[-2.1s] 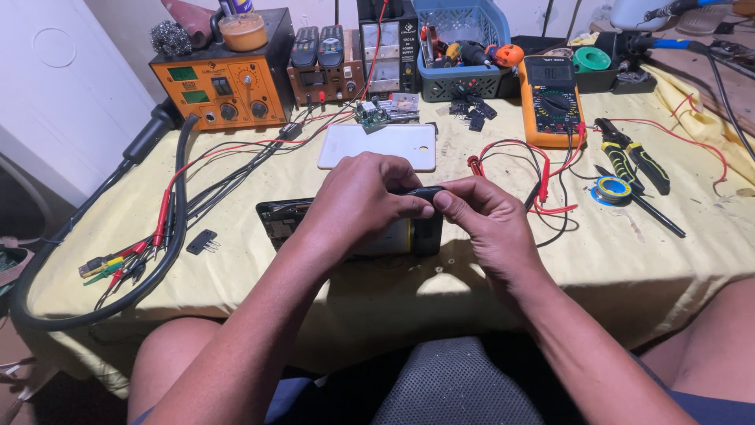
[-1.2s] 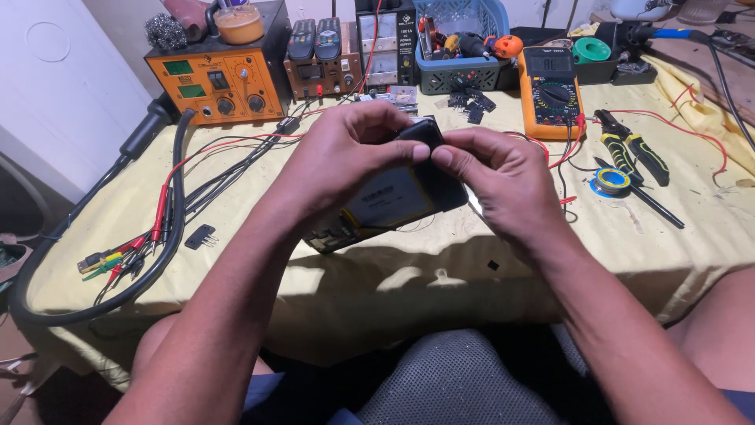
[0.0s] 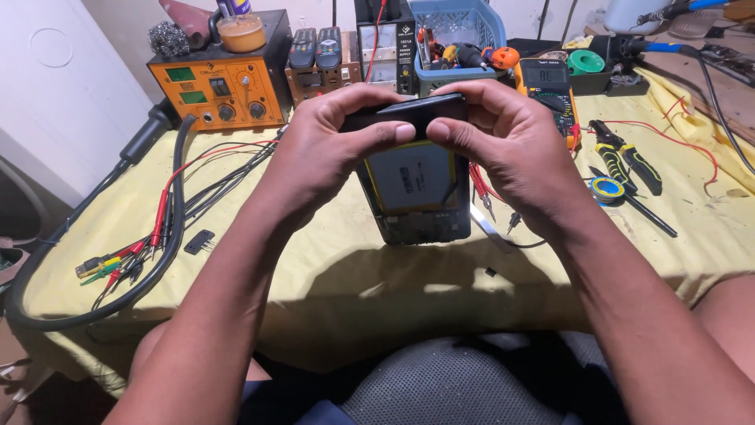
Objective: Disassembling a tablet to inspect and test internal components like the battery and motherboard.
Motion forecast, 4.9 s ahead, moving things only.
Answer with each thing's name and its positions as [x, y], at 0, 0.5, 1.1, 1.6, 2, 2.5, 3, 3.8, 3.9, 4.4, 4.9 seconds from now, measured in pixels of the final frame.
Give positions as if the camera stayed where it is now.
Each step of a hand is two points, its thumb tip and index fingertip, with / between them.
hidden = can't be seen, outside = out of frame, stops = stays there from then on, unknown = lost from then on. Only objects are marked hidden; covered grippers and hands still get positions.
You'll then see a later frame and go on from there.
opened black tablet with exposed battery and motherboard: [413, 175] [399, 172] [392, 182] [403, 216] [398, 232] [387, 235] [376, 237] [377, 236] stops
left hand: [411, 130]/[409, 107] [406, 135]/[392, 115] [324, 137]/[328, 152] [349, 204]/[330, 186] [344, 213]/[342, 199] [334, 209]/[340, 195] [335, 213]/[341, 196] [336, 213]/[329, 193] [335, 213]/[327, 193] [331, 208]/[339, 197] [334, 215]/[333, 198]
right hand: [434, 129]/[435, 95] [418, 128]/[417, 123] [462, 158]/[456, 160] [454, 190]/[450, 179] [429, 204]/[439, 188] [435, 203]/[443, 178] [365, 193]/[357, 184] [373, 195]/[364, 191] [375, 195]/[364, 192] [374, 197]/[366, 193] [381, 198]/[373, 193]

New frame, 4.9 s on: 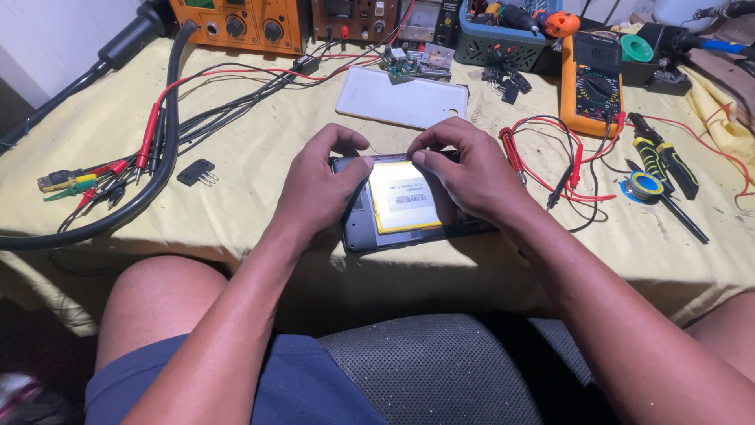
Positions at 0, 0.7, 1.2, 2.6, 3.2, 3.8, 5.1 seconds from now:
left hand: [367, 165]/[365, 145] [365, 168]/[372, 164] [365, 167]/[371, 165] [349, 171]/[358, 164] [397, 175]/[407, 171] [399, 173]/[405, 168] [414, 180]/[423, 176]
right hand: [421, 154]/[412, 147] [430, 166]/[420, 159] [434, 166]/[423, 159] [436, 168]/[416, 167] [436, 167]/[416, 162] [442, 174]/[436, 168] [448, 171]/[431, 167]

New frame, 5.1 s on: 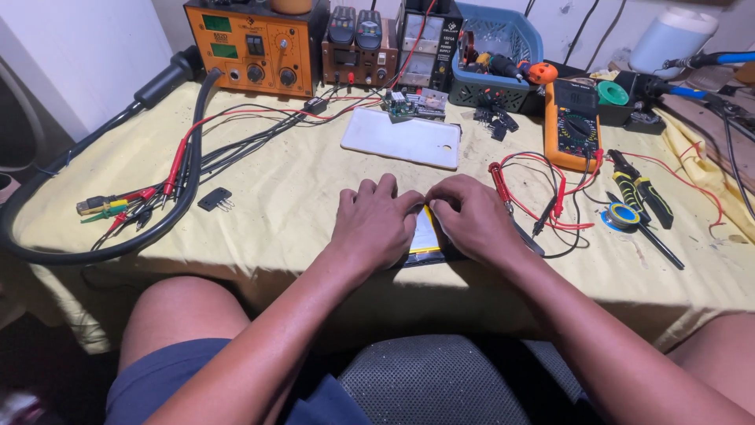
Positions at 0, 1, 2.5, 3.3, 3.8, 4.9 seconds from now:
opened black tablet with exposed battery and motherboard: [418, 235] [418, 230] [411, 228] [453, 218] [450, 230] [436, 222]
left hand: [409, 208]/[418, 205] [434, 223]/[420, 198] [426, 216]/[401, 186] [383, 155]/[425, 195] [423, 209]/[420, 212] [428, 214]/[423, 205]
right hand: [439, 201]/[424, 197] [482, 256]/[480, 228] [462, 260]/[488, 224] [493, 201]/[468, 175] [474, 203]/[458, 180] [429, 195]/[431, 193]

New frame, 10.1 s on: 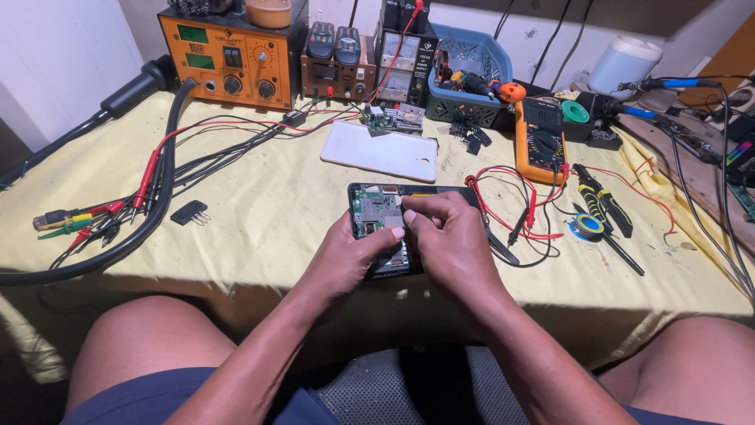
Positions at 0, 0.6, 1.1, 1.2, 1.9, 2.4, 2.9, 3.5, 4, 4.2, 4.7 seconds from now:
right hand: [411, 217]/[401, 200] [411, 221]/[402, 201] [396, 220]/[402, 205] [402, 215]/[404, 203] [395, 219]/[402, 206] [398, 213]/[402, 202] [399, 208]/[404, 197] [399, 207]/[402, 200] stops

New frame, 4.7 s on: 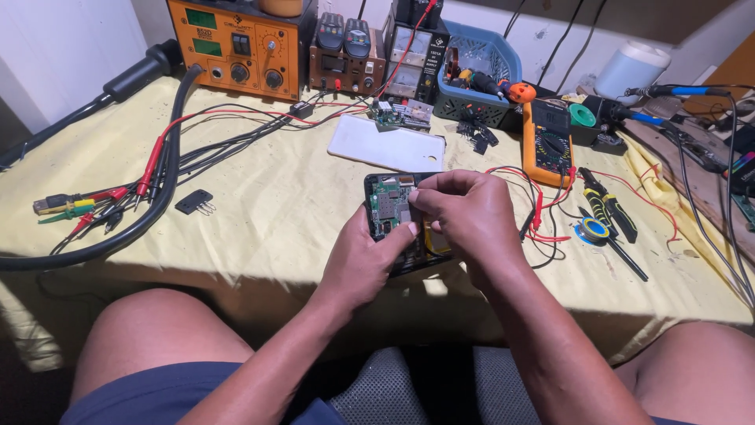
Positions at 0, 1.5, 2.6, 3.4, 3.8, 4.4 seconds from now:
opened black tablet with exposed battery and motherboard: [428, 221] [426, 220] [422, 217] [410, 215] [419, 214] [416, 215]
left hand: [417, 221]/[413, 207] [410, 224]/[408, 209] [416, 194]/[416, 206] [383, 173]/[397, 194] [371, 161]/[380, 188] [351, 163]/[364, 194]
right hand: [412, 199]/[416, 191] [408, 198]/[414, 188] [407, 192]/[413, 186] [416, 185]/[414, 171] [490, 205]/[488, 207] [485, 212]/[473, 219]

